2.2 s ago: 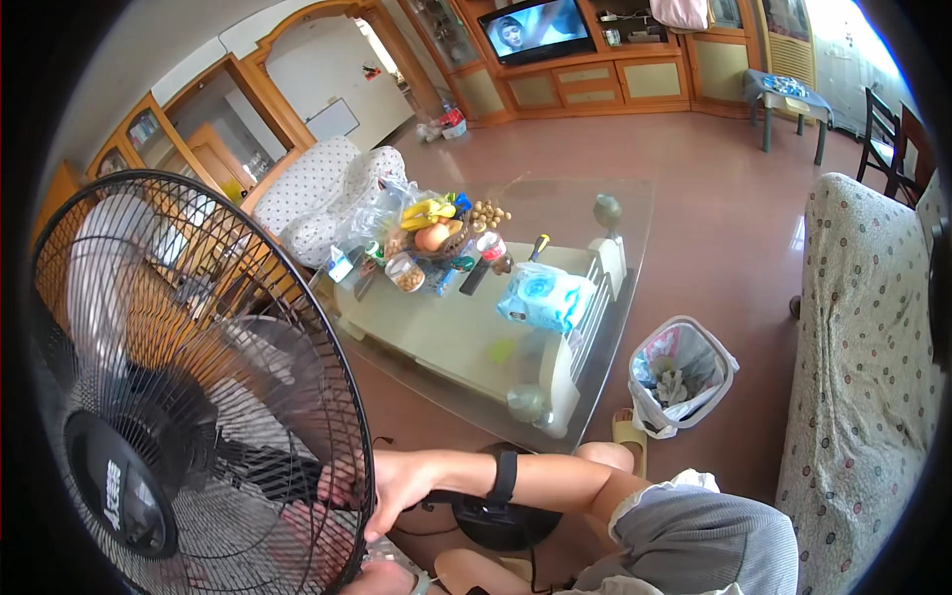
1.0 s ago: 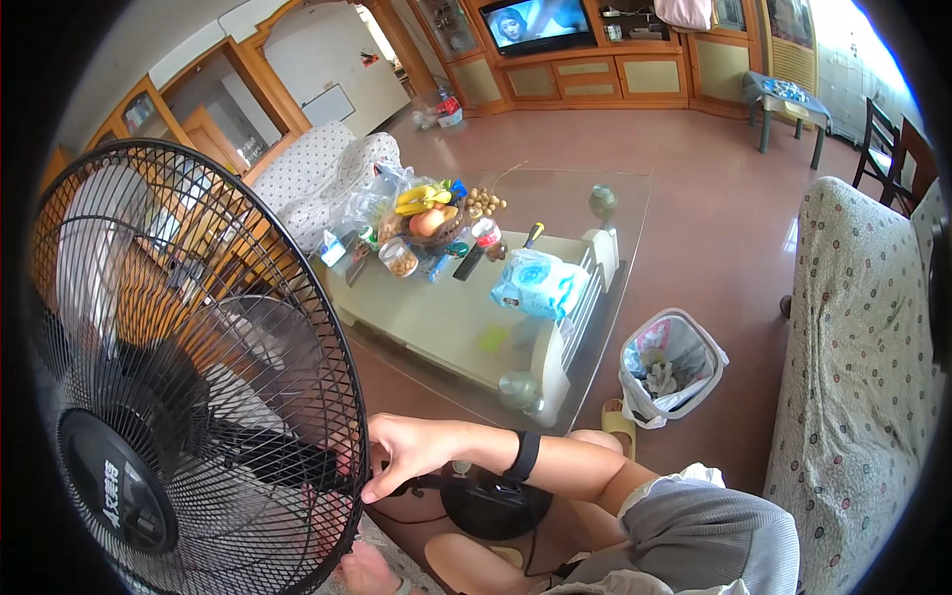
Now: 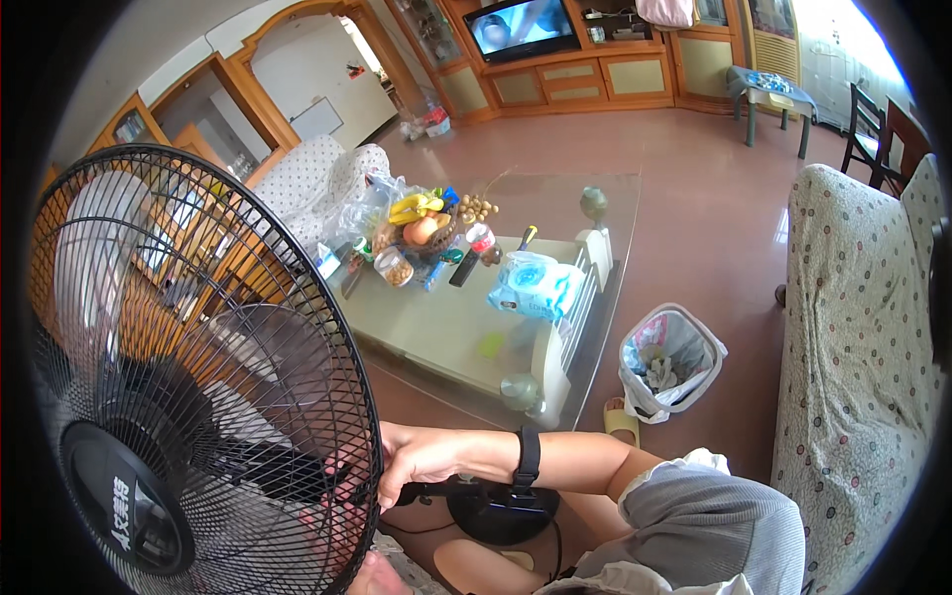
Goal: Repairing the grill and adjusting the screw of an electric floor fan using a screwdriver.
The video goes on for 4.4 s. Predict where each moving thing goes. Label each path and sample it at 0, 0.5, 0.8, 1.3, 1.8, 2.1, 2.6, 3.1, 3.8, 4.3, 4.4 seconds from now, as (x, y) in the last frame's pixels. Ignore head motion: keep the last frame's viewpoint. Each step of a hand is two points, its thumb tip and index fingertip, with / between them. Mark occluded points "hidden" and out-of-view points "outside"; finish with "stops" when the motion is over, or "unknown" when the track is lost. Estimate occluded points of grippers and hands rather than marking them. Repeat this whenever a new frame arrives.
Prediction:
right hand: (383, 501)/(337, 473) (379, 504)/(366, 501) (377, 513)/(354, 506) (377, 508)/(354, 502) (376, 514)/(354, 502) (372, 510)/(355, 509) (376, 514)/(353, 507) (369, 520)/(364, 521) (380, 506)/(363, 500) (380, 483)/(375, 484) (380, 482)/(375, 483)

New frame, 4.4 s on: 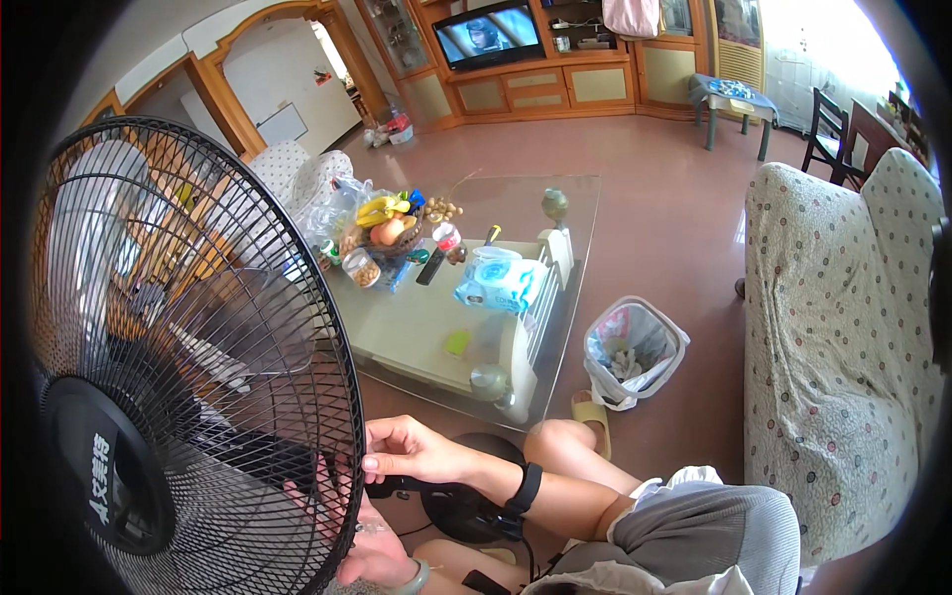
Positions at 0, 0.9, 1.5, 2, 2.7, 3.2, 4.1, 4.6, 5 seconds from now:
black electric floor fan with wire grill: (176, 387) (167, 393) (161, 399) (168, 397) (167, 404) (170, 396) (163, 401) stops
left hand: (337, 582)/(296, 486) (321, 550)/(301, 475) (319, 554)/(296, 480) (332, 557)/(298, 478) (335, 555)/(327, 539) (334, 556)/(336, 553) (330, 552)/(333, 557) (329, 557)/(325, 550) (333, 564)/(326, 559)
right hand: (364, 463)/(358, 467) (360, 428)/(335, 439) (368, 412)/(330, 424) (370, 406)/(336, 424) (370, 413)/(336, 434) (369, 404)/(330, 417) (370, 404)/(352, 422) (364, 399)/(338, 410) (371, 406)/(356, 425)

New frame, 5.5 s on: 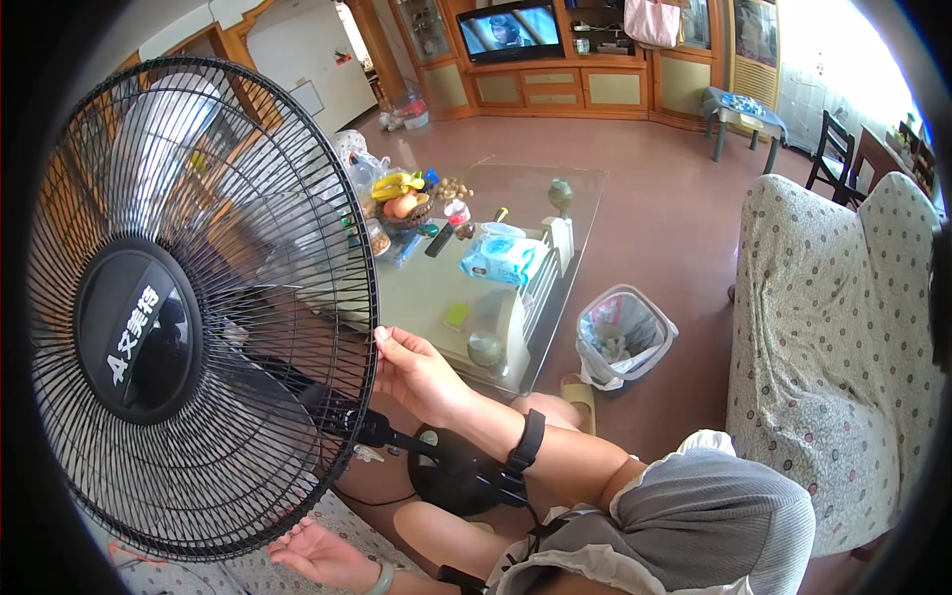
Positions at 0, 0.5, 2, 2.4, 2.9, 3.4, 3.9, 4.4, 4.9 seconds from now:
black electric floor fan with wire grill: (186, 320) (186, 320) (201, 311) (195, 329) (230, 368) (237, 388) (245, 394) (242, 390) (244, 376)
left hand: (271, 561)/(259, 519) (266, 547)/(260, 529) (352, 438)/(358, 408) (349, 452)/(354, 422) (358, 439)/(351, 419) (360, 463)/(339, 427) (372, 445)/(344, 434) (366, 448)/(349, 425) (381, 437)/(355, 433)
right hand: (382, 332)/(370, 342) (381, 333)/(369, 345) (372, 353)/(364, 356) (367, 367)/(369, 374) (373, 366)/(360, 360) (380, 356)/(359, 345) (388, 369)/(368, 338) (386, 367)/(372, 337) (401, 314)/(380, 298)

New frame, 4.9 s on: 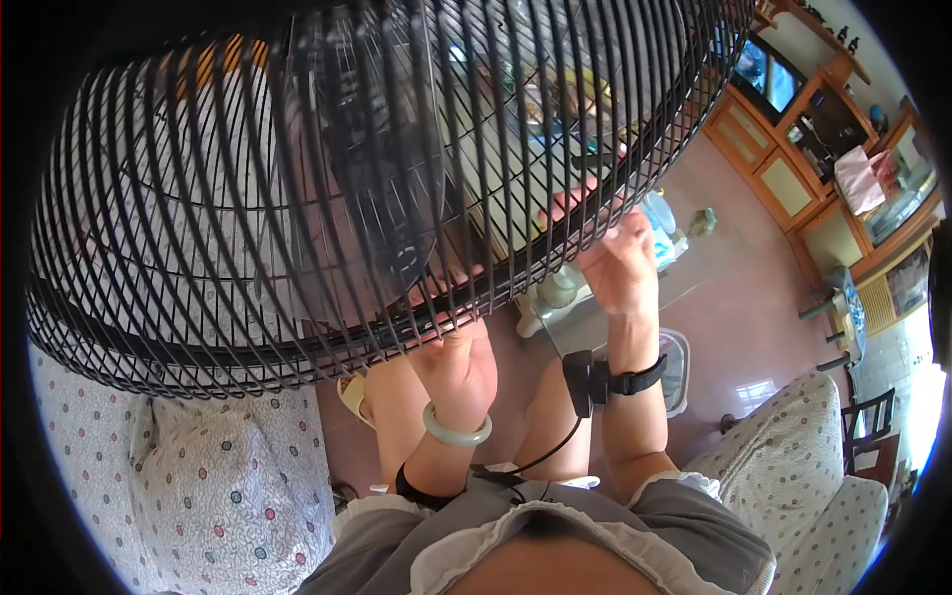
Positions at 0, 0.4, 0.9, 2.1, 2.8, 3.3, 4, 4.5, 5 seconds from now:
black electric floor fan with wire grill: (350, 119) (370, 104) (375, 96) (351, 141) (348, 147) (362, 154) (316, 116) stops
left hand: (461, 319)/(438, 294) (466, 312)/(461, 310) (473, 312)/(461, 328) (485, 318)/(439, 279) (483, 314)/(447, 280) (465, 310)/(438, 289) (461, 316)/(441, 276) (477, 329)/(484, 282) (478, 337)/(477, 259)
right hand: (606, 221)/(589, 182) (652, 165)/(624, 151) (628, 173)/(623, 147) (622, 212)/(595, 188) (609, 237)/(592, 209) (590, 235)/(573, 226) (557, 244)/(539, 217) (555, 249)/(546, 214) (561, 256)/(546, 212)

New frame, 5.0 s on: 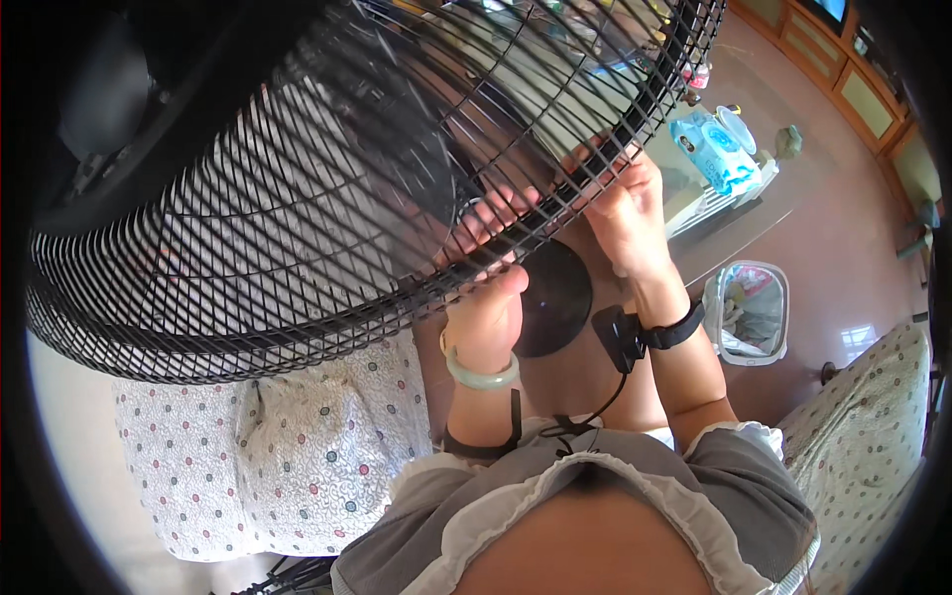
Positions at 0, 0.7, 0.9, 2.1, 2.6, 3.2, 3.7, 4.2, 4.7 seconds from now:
black electric floor fan with wire grill: (305, 119) (290, 117) (288, 56) outside outside outside (278, 10) (267, 70) (337, 137)
left hand: (508, 287)/(506, 206) (342, 351)/(345, 279) (312, 385)/(313, 323) (273, 328)/(267, 298) (275, 327)/(268, 297) (374, 332)/(373, 294) (390, 323)/(394, 329) (428, 297)/(409, 256) (479, 302)/(432, 264)
right hand: (593, 189)/(579, 143) (676, 142)/(625, 125) (737, 40)/(666, 27) outside outside (644, 144)/(610, 140) (598, 192)/(563, 173) (537, 213)/(539, 180) (550, 239)/(544, 184)

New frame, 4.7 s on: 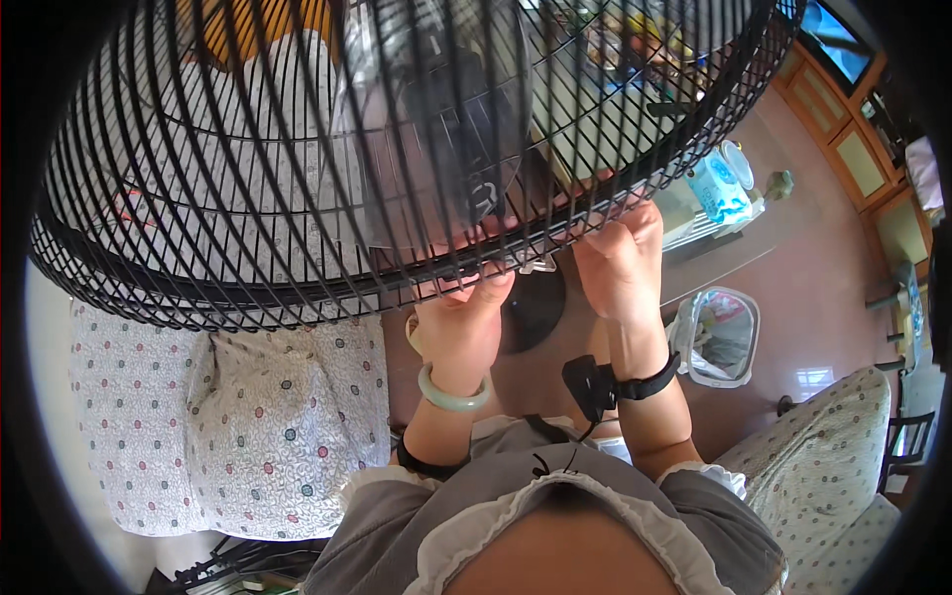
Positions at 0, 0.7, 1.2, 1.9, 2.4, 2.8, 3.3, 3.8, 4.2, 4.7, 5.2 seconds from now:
black electric floor fan with wire grill: (394, 74) (407, 79) (420, 83) (416, 76) (416, 80) (427, 86) (406, 78) (406, 87) (387, 84) (383, 99) (379, 103)
left hand: (505, 276)/(462, 229) (513, 266)/(492, 238) (588, 261)/(546, 180) (582, 254)/(524, 162) (450, 179)/(534, 164) (433, 196)/(534, 169) (432, 178)/(529, 159) (455, 194)/(509, 170) (427, 276)/(409, 237) (427, 262)/(409, 263) (430, 276)/(410, 272)
right hand: (589, 225)/(590, 172) (618, 206)/(613, 164) (615, 206)/(614, 174) (611, 201)/(609, 169) (610, 211)/(614, 180) (601, 223)/(613, 199) (617, 212)/(609, 179) (608, 212)/(599, 184) (594, 220)/(587, 204) (577, 224)/(573, 208) (584, 225)/(581, 196)

